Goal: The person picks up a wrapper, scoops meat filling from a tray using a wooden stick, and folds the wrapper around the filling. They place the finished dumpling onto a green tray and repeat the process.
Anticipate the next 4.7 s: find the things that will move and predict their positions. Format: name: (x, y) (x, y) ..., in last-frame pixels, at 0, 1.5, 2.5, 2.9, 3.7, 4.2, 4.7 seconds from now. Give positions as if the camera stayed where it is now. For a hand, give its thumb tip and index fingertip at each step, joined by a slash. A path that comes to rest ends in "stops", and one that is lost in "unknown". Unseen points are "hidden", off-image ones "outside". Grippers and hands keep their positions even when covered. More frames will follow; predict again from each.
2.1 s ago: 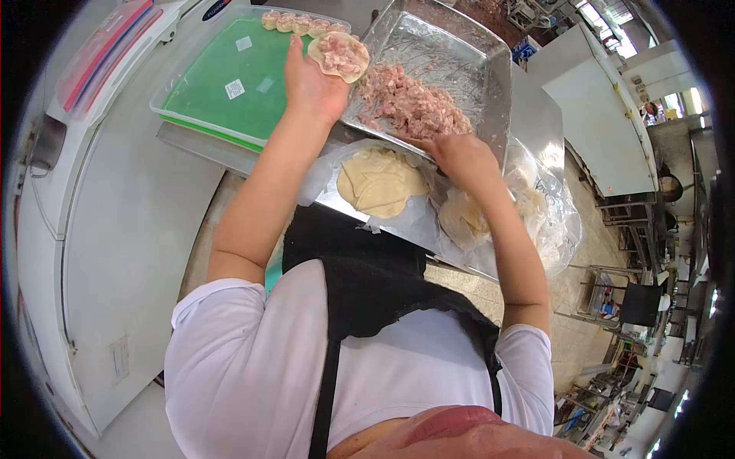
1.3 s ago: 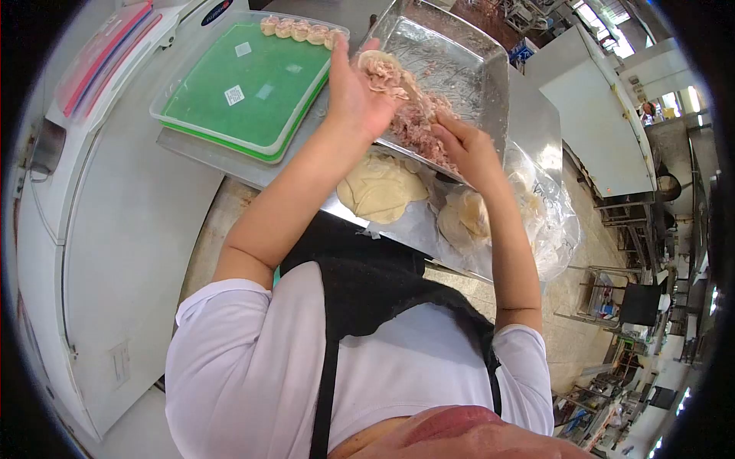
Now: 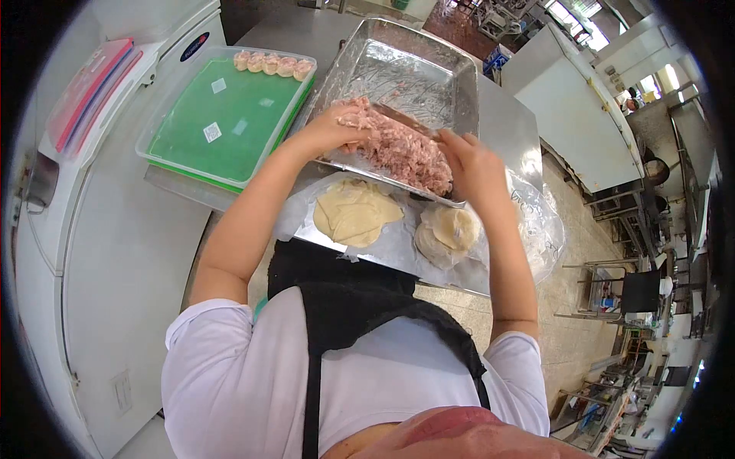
wooden spreading stick: (407, 122) (439, 124) (412, 131) (412, 133) (410, 134) (409, 134) (428, 122)
dumpling wrapper with meat filling: (354, 115) (360, 106) (219, 53) (228, 63) (228, 57) (228, 59) (248, 32)
left hand: (376, 140)/(374, 129) (374, 111)/(375, 98) (227, 64)/(222, 41) (229, 64)/(231, 37) (221, 52)/(228, 25) (221, 61)/(218, 47) (241, 37)/(237, 13)
right hand: (436, 152)/(434, 136) (470, 152)/(466, 146) (439, 145)/(438, 140) (438, 146)/(438, 143) (436, 147)/(437, 145) (436, 146)/(437, 144) (448, 139)/(448, 136)

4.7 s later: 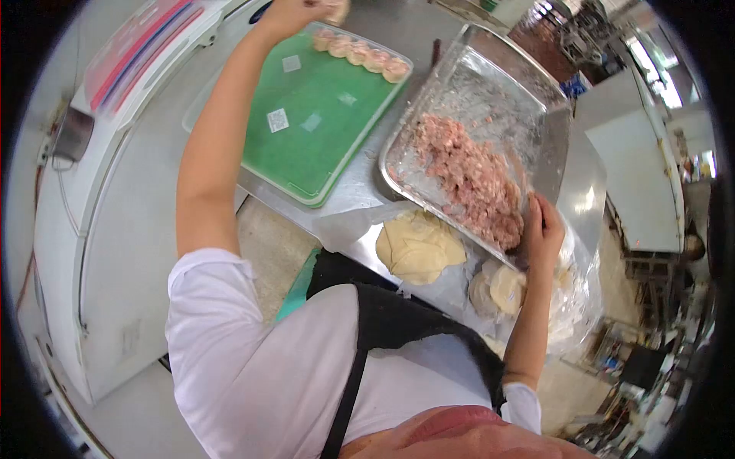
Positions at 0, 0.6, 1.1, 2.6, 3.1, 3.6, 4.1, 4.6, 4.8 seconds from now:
wooden spreading stick: (520, 173) (518, 192) (543, 192) (512, 228) (501, 238) (507, 223) (482, 215) (454, 206) (442, 203)
dumpling wrapper with meat filling: (335, 9) (490, 164) hidden hidden hidden hidden hidden hidden hidden
dumpling wrapper with meat filling: hidden hidden hidden hidden hidden hidden (439, 270) (425, 263) (426, 276)
left hand: (326, 14)/outside (495, 170)/(524, 126) (482, 183)/(501, 156) (423, 243)/(437, 229) (434, 236)/(456, 231) (433, 257)/(446, 252) (450, 260)/(455, 253) (422, 235)/(434, 243) (427, 269)/(432, 266)
right hand: (535, 200)/(535, 194) (539, 230)/(537, 214) (561, 250)/(559, 231) (537, 241)/(541, 244) (523, 250)/(529, 249) (526, 239)/(532, 240) (509, 246)/(510, 246) (492, 242)/(493, 244) (466, 227)/(467, 225)

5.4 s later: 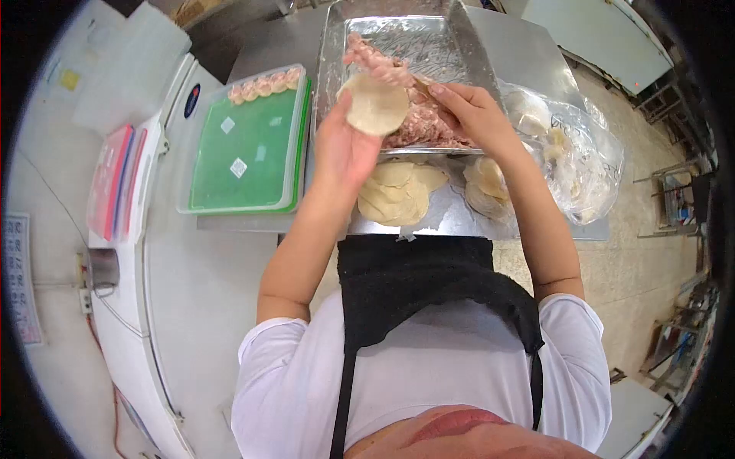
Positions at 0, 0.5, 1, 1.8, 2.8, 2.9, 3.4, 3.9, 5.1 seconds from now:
wooden spreading stick: (408, 77) (421, 96) (447, 72) (422, 103) (402, 79) (399, 79) (434, 72) (436, 73) (439, 141)
dumpling wrapper with meat filling: (376, 103) (381, 79) (383, 63) (385, 100) (362, 78) (348, 78) (209, 109) (225, 96) (224, 98)
left hand: (340, 88)/(364, 73) (324, 59)/(368, 51) (386, 65)/(384, 43) (393, 115)/(388, 100) (392, 92)/(380, 72) (369, 89)/(354, 69) (224, 110)/(203, 97) (230, 99)/(207, 76) (393, 188)/(393, 170)
right hand: (429, 90)/(419, 100) (470, 115)/(462, 97) (484, 89)/(474, 86) (467, 122)/(462, 107) (464, 92)/(454, 75) (452, 99)/(445, 87) (470, 91)/(467, 86) (469, 92)/(468, 88) (471, 136)/(475, 131)

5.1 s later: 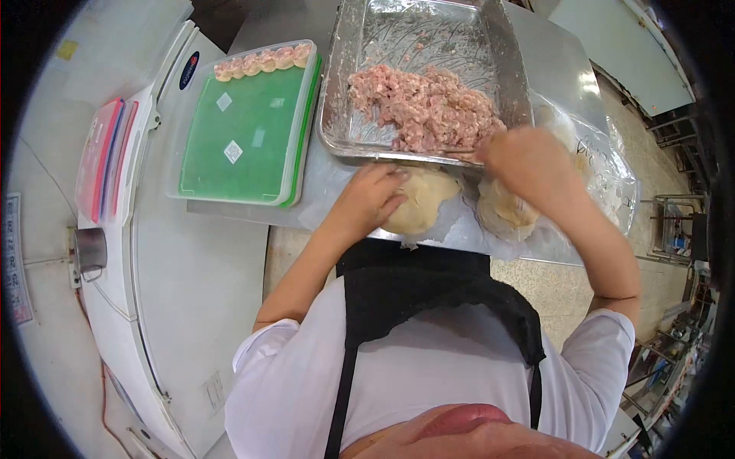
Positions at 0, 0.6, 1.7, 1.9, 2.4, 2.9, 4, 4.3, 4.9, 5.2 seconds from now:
wooden spreading stick: (462, 155) (432, 149) (411, 147) (411, 140) (473, 90) (412, 105) (448, 105) (439, 108) (421, 113) (506, 119)
dumpling wrapper with meat filling: hidden hidden (429, 207) (428, 186) (420, 96) (372, 79) (391, 98) (382, 94) (385, 99) (397, 101)
left hand: (403, 196)/(405, 177) (388, 183)/(382, 170) (426, 203)/(426, 191) (420, 186)/(419, 174) (383, 81)/(409, 71) (310, 61)/(368, 49) (421, 122)/(419, 103) (412, 121)/(400, 88) (413, 118)/(406, 108) (418, 134)/(410, 96)
right hand: (498, 156)/(502, 151) (475, 145)/(481, 144) (444, 152)/(450, 151) (441, 139)/(447, 151) (492, 109)/(468, 117) (473, 132)/(470, 109) (494, 138)/(484, 119) (504, 127)/(502, 112) (487, 133)/(481, 113) (530, 133)/(528, 118)

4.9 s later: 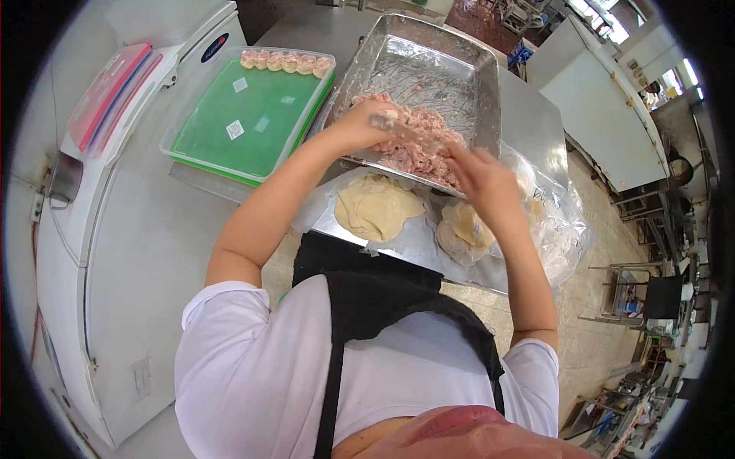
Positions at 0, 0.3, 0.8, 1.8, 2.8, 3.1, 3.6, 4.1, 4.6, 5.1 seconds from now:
wooden spreading stick: (410, 133) (476, 153) (425, 136) (437, 117) (447, 123) (452, 102) (463, 113) (464, 119) (463, 113) (443, 113)
dumpling wrapper with meat filling: (384, 117) (395, 118) (393, 121) (231, 59) (239, 61) stops
dumpling wrapper with meat filling: hidden hidden hidden hidden hidden hidden hidden hidden (385, 197) (390, 178)
left hand: (402, 136)/(398, 129) (406, 145)/(406, 116) (405, 144)/(405, 117) (235, 62)/(224, 44) (247, 27)/outside (390, 143)/(393, 111) (390, 131)/(397, 107) (382, 207)/(379, 188) (388, 210)/(390, 182) (391, 183)/(393, 166)
right hand: (460, 159)/(458, 142) (495, 166)/(495, 156) (480, 159)/(478, 142) (463, 136)/(465, 130) (465, 135)/(467, 134) (474, 130)/(475, 134) (476, 130)/(476, 135) (475, 133)/(478, 141) (476, 132)/(480, 140) (469, 134)/(471, 137)

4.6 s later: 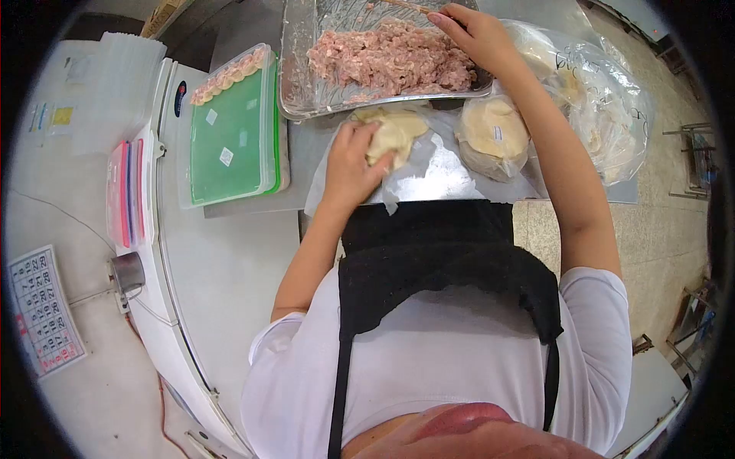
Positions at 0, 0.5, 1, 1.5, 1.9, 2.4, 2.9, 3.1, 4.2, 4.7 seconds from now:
wooden spreading stick: (408, 6) (387, 19) (409, 79) (416, 83) (422, 87) (400, 81) (383, 75) (349, 44) (333, 68) (368, 58)
dumpling wrapper with meat filling: (379, 140) (364, 121) (325, 118) (318, 89) (330, 99) (267, 105) (277, 106) (313, 53) (304, 78) (340, 64)
left hand: (389, 151)/(376, 122) (367, 126)/(360, 107) (298, 107)/(315, 90) (300, 89)/(307, 68) (312, 86)/(329, 70) (240, 93)/(251, 77) (250, 97)/(267, 77) (253, 55)/(297, 25) (341, 84)/(336, 44) (360, 66)/(352, 55)
right hand: (434, 17)/(452, 23) (430, 24)/(441, 25) (454, 68)/(459, 69) (437, 49)/(449, 45) (453, 72)/(464, 69) (429, 67)/(450, 72) (409, 69)/(420, 75) (396, 53)/(396, 51) (407, 77)/(406, 65) (441, 56)/(427, 39)

